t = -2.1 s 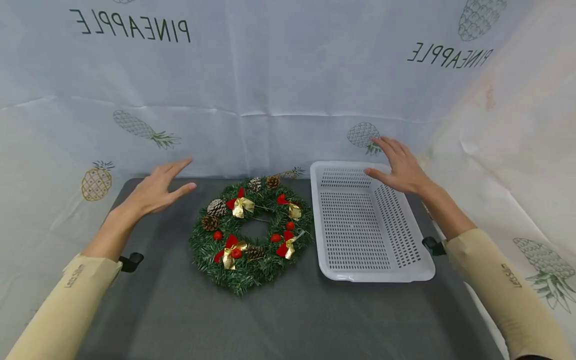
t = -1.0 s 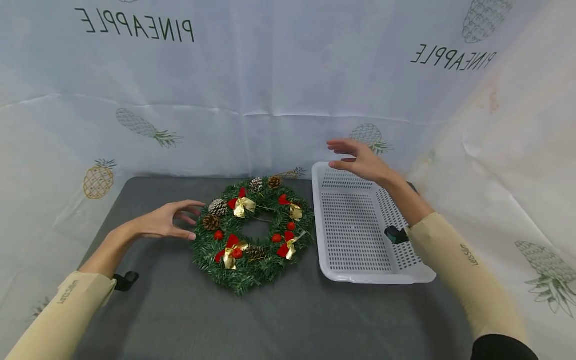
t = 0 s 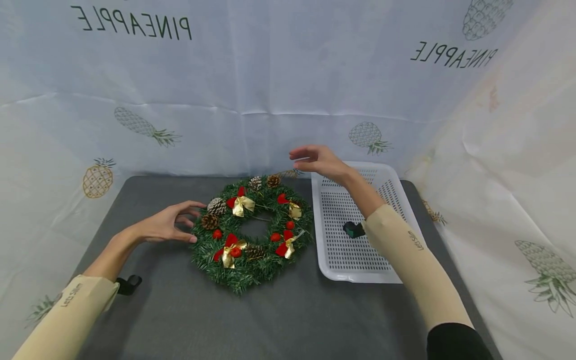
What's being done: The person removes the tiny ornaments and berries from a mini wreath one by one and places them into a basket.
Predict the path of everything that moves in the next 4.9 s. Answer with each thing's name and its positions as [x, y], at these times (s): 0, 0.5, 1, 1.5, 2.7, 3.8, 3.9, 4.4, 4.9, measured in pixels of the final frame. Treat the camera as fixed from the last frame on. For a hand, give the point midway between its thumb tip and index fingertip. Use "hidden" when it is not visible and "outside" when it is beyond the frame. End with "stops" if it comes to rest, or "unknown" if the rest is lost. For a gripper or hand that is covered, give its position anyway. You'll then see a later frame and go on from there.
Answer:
small golden-brown pine cone: [274, 181] [274, 181] [274, 181] [273, 181] [278, 172] [309, 160] [311, 161] [321, 164] [329, 169]
right hand: [293, 159] [282, 165] [275, 176] [271, 180] [279, 173] [310, 159] [312, 159] [323, 161] [330, 168]

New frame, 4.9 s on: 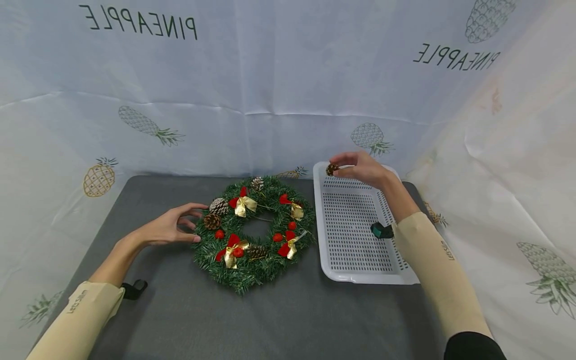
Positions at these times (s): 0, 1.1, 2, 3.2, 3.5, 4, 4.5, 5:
small golden-brown pine cone: [332, 169] [332, 183] [328, 188] stops
right hand: [333, 168] [333, 182] [329, 186] [332, 180] [330, 177] [323, 169] [315, 165] [301, 162]

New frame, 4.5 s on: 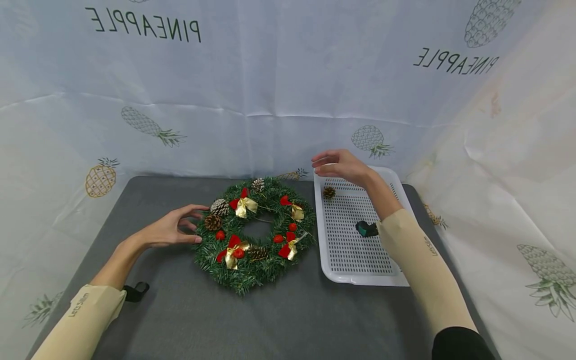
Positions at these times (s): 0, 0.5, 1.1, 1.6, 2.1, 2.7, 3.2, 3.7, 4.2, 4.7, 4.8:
small white-tipped pine cone: [258, 185] [258, 185] [258, 185] [258, 185] [258, 185] [258, 185] [258, 185] [258, 185] [259, 184] [262, 174] [264, 173]
right hand: [316, 166] [302, 164] [286, 164] [275, 167] [264, 172] [258, 178] [255, 181] [252, 187] [252, 187] [256, 177] [258, 175]

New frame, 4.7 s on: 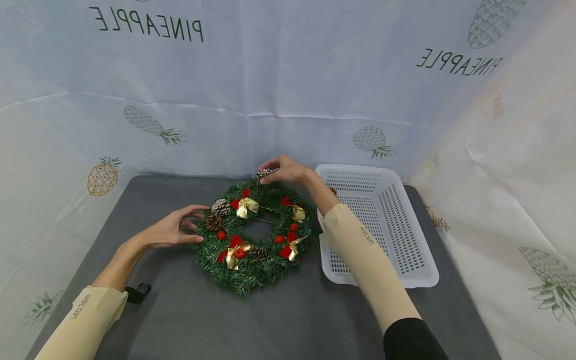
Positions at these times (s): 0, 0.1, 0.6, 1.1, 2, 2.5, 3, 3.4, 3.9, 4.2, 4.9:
small white-tipped pine cone: [264, 174] [266, 173] [276, 167] [286, 166] [320, 168] [334, 172] [344, 179] [344, 183] [345, 188] [345, 191] [344, 195]
right hand: [258, 177] [260, 175] [270, 169] [281, 166] [317, 168] [332, 170] [344, 177] [346, 181] [346, 186] [346, 189] [348, 191]

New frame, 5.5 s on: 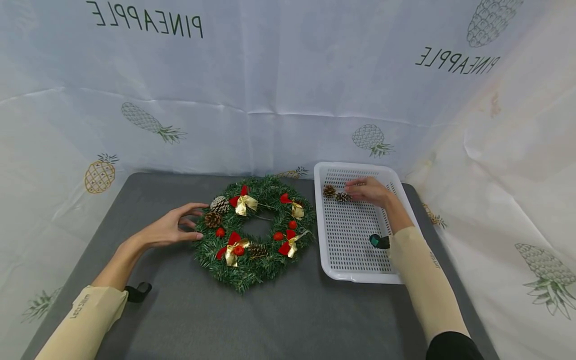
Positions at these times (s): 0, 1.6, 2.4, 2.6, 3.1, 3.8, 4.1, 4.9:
right hand: [347, 188] [333, 169] [310, 172] [305, 175] [293, 184] [267, 203] [256, 215] [248, 239]

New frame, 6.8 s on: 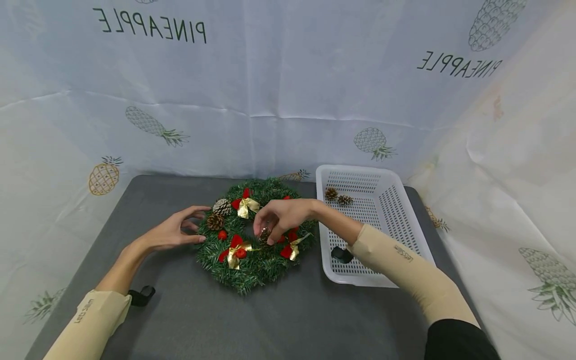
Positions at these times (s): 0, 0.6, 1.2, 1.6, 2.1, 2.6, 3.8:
elongated brown pine cone: [265, 235] [277, 219] [294, 203] [308, 191] [324, 180] [333, 183] [335, 198]
right hand: [261, 241] [273, 223] [293, 203] [308, 191] [326, 180] [336, 181] [336, 198]

